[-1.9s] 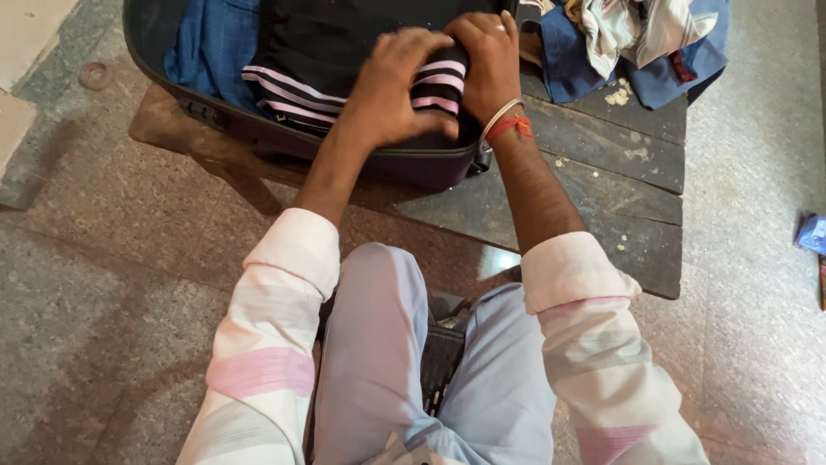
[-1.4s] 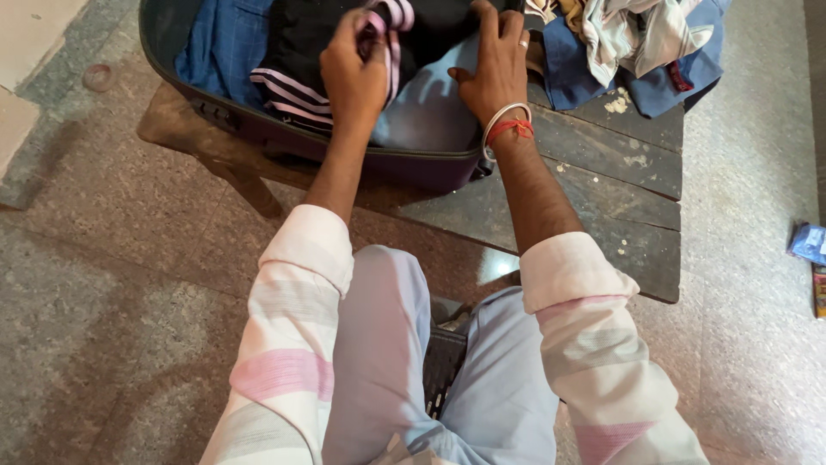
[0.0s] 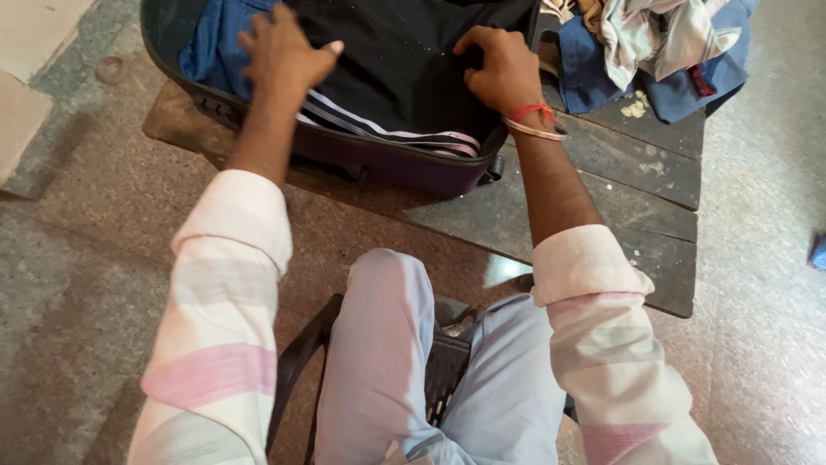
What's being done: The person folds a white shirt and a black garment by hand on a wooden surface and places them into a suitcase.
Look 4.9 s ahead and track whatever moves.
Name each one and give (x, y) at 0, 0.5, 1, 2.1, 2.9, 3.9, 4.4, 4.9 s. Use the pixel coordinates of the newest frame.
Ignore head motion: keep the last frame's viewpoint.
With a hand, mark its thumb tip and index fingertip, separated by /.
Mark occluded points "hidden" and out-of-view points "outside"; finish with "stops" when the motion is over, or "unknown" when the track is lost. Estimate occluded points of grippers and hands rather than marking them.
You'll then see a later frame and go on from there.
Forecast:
black track pants with pink stripes: (394, 65) (396, 70) (396, 72) (402, 66) (404, 65) (378, 59) (469, 82) (587, 111)
left hand: (333, 50)/(290, 16) (314, 52)/(273, 42) (313, 59)/(301, 60) (338, 84)/(293, 29) (314, 51)/(285, 26) (303, 63)/(257, 11) unknown
right hand: (469, 73)/(460, 50) (473, 72)/(465, 50) (473, 68)/(466, 46) (488, 48)/(488, 4) (495, 30)/(505, 3) (460, 13)/(464, 10) unknown

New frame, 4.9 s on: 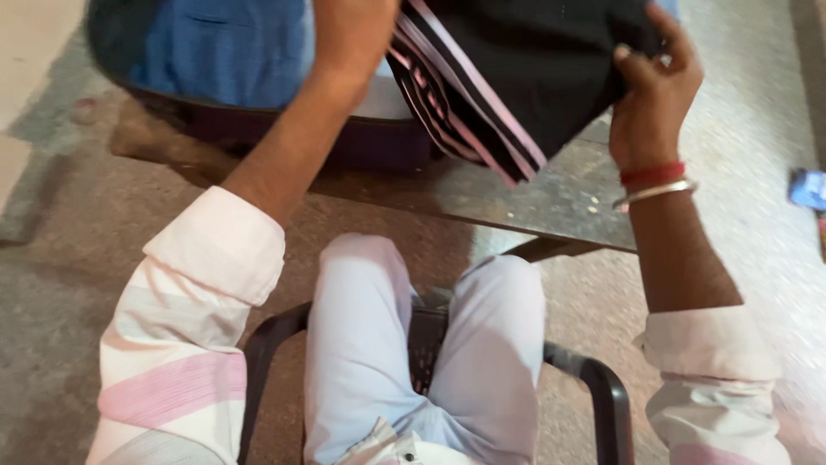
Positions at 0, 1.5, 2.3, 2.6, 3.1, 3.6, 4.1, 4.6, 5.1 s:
black track pants with pink stripes: (516, 71) (534, 165) (536, 159) (534, 157) (537, 158) (536, 161) (538, 168) stops
right hand: (620, 56)/(645, 14) (552, 210)/(610, 176) (580, 194)/(591, 178) (577, 196)/(590, 179) (580, 196)/(593, 180) (618, 191)/(615, 181) (632, 194)/(614, 196) (627, 193)/(609, 204) (618, 194)/(607, 192)

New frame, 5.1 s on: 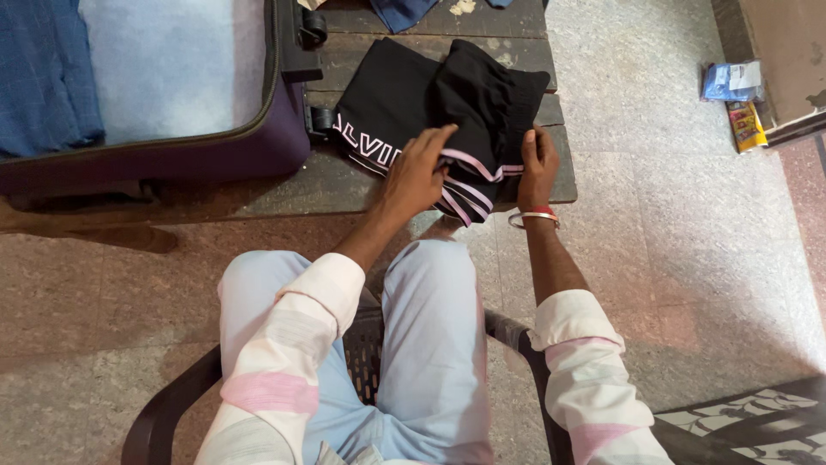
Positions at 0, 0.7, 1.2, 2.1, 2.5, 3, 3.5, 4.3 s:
black track pants with pink stripes: (443, 119) (448, 123) (460, 123) (481, 135) (475, 128) (470, 129) (459, 126) (453, 127)
left hand: (440, 170)/(450, 122) (421, 147)/(417, 116) (415, 151)/(407, 115) (409, 144)/(399, 111) (406, 145)/(396, 112) (407, 145)/(396, 113) (402, 143)/(391, 112) (436, 188)/(426, 135)
right hand: (531, 130)/(524, 128) (523, 140)/(531, 131) (555, 141)/(565, 131) (599, 127)/(621, 107) (567, 118)/(605, 101) (546, 137)/(562, 124) (609, 140)/(636, 134) (482, 136)/(489, 129)

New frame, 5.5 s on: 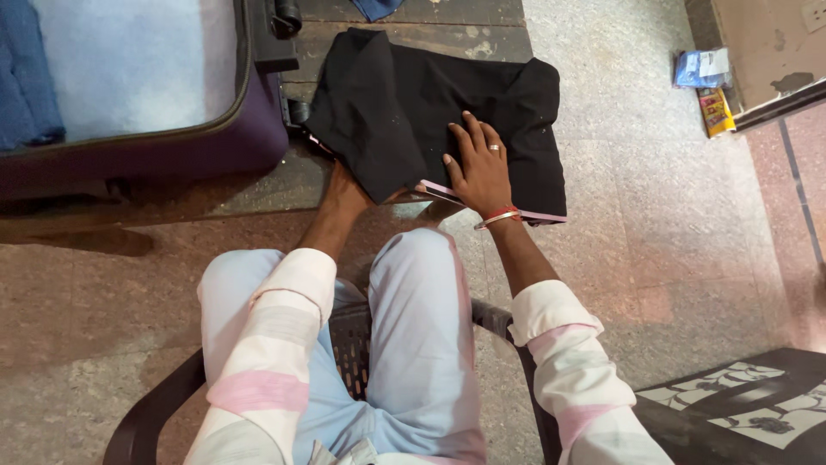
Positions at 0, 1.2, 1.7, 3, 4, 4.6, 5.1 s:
black track pants with pink stripes: (436, 119) (392, 137) (383, 150) (393, 142) (417, 130) (414, 132) (401, 139)
left hand: (406, 181)/(396, 147) (248, 174)/(214, 164) (159, 145)/(104, 125) (159, 241)/(134, 195) (362, 99)/(375, 74) (410, 136)/(386, 93) (354, 132)/(367, 107)
right hand: (447, 157)/(454, 125) (471, 137)/(477, 127) (470, 141)/(471, 121) (443, 132)/(458, 128) (452, 130)/(462, 127) (446, 96)/(447, 109) (494, 127)/(493, 125)

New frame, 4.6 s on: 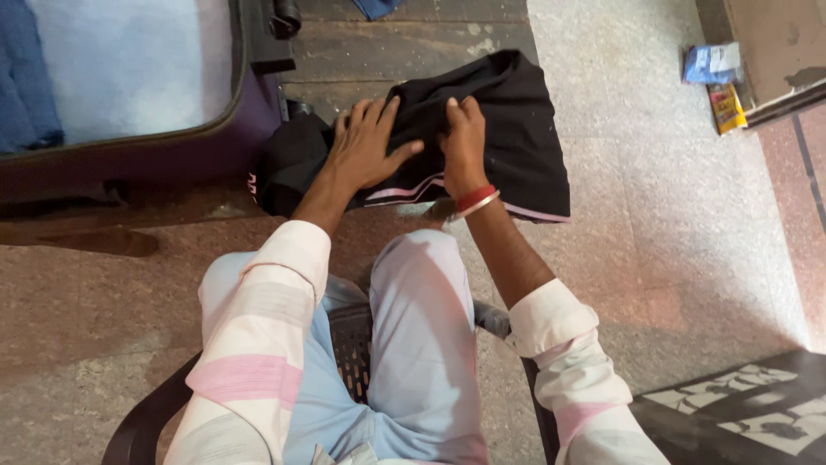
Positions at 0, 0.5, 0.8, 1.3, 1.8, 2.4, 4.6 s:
black track pants with pink stripes: (419, 139) (406, 147) (415, 144) (413, 134) (413, 136) (420, 140) (446, 105)
left hand: (415, 144)/(391, 100) (359, 139)/(372, 115) (356, 118)/(361, 101) (339, 114)/(345, 96) (338, 122)/(344, 117) (358, 126)/(354, 121) unknown
right hand: (452, 103)/(453, 117) (500, 134)/(499, 132) (528, 173)/(544, 157) (541, 113)/(543, 116) (458, 177)/(455, 130) (555, 168)/(576, 144) (474, 164)/(492, 128)

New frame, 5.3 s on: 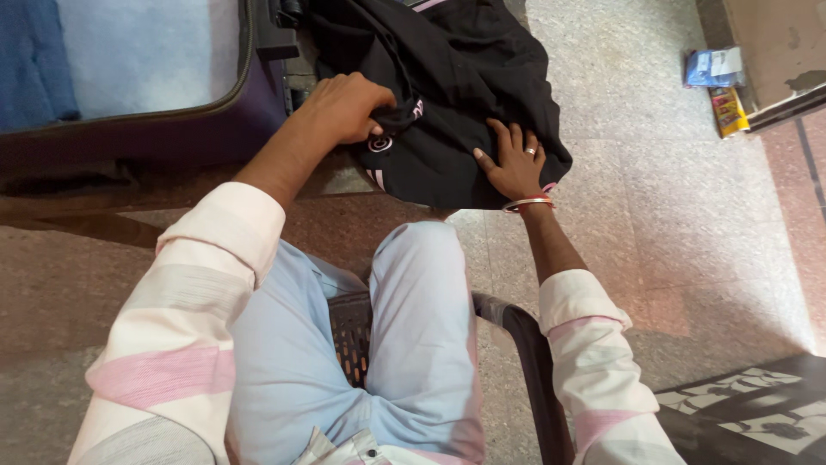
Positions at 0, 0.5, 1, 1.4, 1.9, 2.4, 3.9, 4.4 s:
black track pants with pink stripes: (445, 97) (450, 100) (444, 98) (443, 96) (432, 118) (438, 116) (418, 131) (421, 127)
left hand: (377, 129)/(390, 104) (374, 90)/(349, 77) (351, 27)/(350, 20) (379, 156)/(388, 132) (256, 177)/(247, 170) (344, 188)/(330, 158) (134, 229)/(149, 222) (362, 209)/(345, 150)
right hand: (474, 154)/(493, 122) (477, 152)/(494, 121) (477, 149)/(494, 118) (477, 149)/(496, 118) (493, 152)/(496, 118) (495, 127)/(535, 104) (527, 137)/(541, 124) (523, 137)/(537, 124)

